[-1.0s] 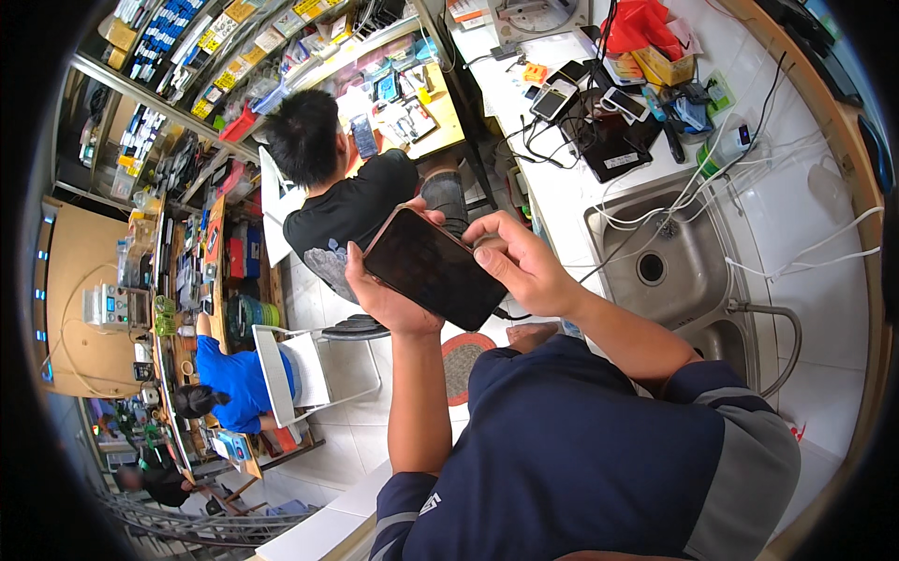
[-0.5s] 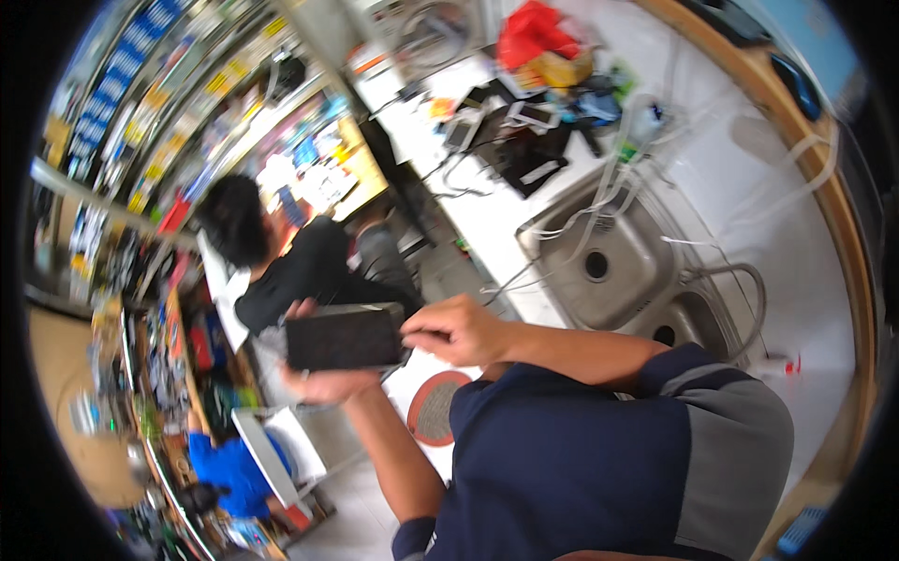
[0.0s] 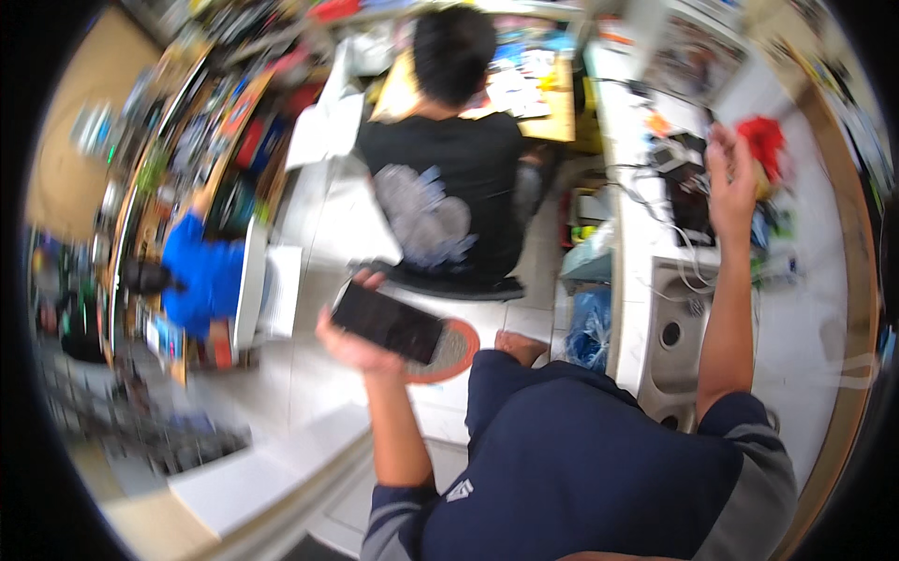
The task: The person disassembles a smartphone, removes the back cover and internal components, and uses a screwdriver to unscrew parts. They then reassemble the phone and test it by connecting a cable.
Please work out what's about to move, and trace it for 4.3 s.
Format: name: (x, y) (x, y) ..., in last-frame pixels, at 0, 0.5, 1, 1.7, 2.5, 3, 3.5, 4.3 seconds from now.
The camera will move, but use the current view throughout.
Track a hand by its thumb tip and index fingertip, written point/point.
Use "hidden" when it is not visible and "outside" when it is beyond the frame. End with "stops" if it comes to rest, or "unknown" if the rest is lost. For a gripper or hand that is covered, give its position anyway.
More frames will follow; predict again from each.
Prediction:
black smartphone: (388, 323) (317, 333) (255, 290) (205, 245) (218, 158) (194, 132) (172, 139) (168, 125)
left hand: (315, 311)/(354, 273) (254, 326)/(294, 282) (220, 283)/(246, 259) (185, 249)/(199, 230) (197, 175)/(207, 167) (181, 157)/(190, 153) (162, 150)/(166, 149) (158, 136)/(163, 133)
right hand: (703, 151)/(707, 135) (401, 319)/(402, 325) (272, 287)/(277, 290) (201, 220)/(205, 227) (213, 149)/(214, 159) (196, 125)/(192, 136) (173, 131)/(173, 132) (168, 123)/(164, 126)

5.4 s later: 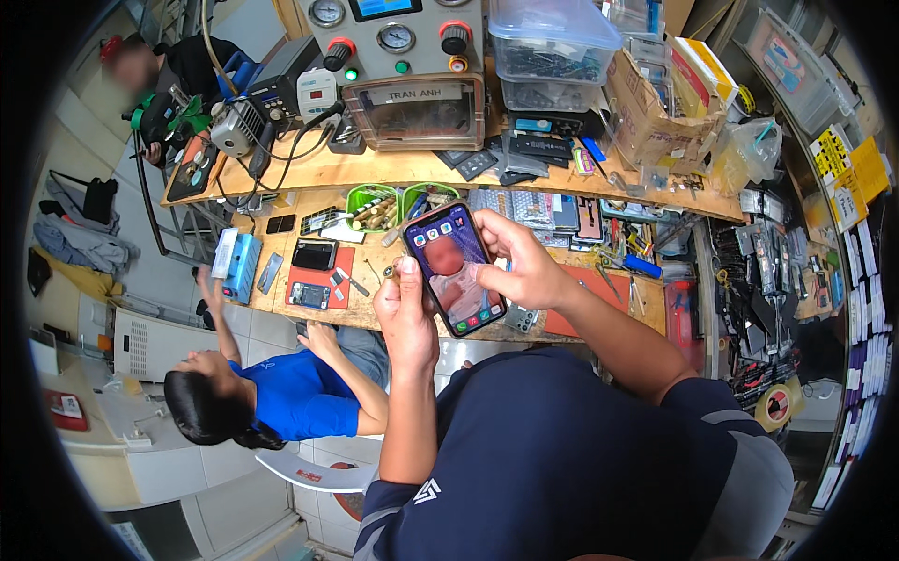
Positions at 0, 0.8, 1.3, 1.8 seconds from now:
black smartphone: (454, 269) (467, 260) (481, 248) (486, 243)
left hand: (404, 262)/(420, 268) (419, 249)/(440, 252) (430, 237)/(445, 240) (438, 231)/(453, 243)
right hand: (472, 271)/(459, 239) (490, 245)/(471, 224) (500, 256)/(485, 215) (496, 238)/(484, 212)

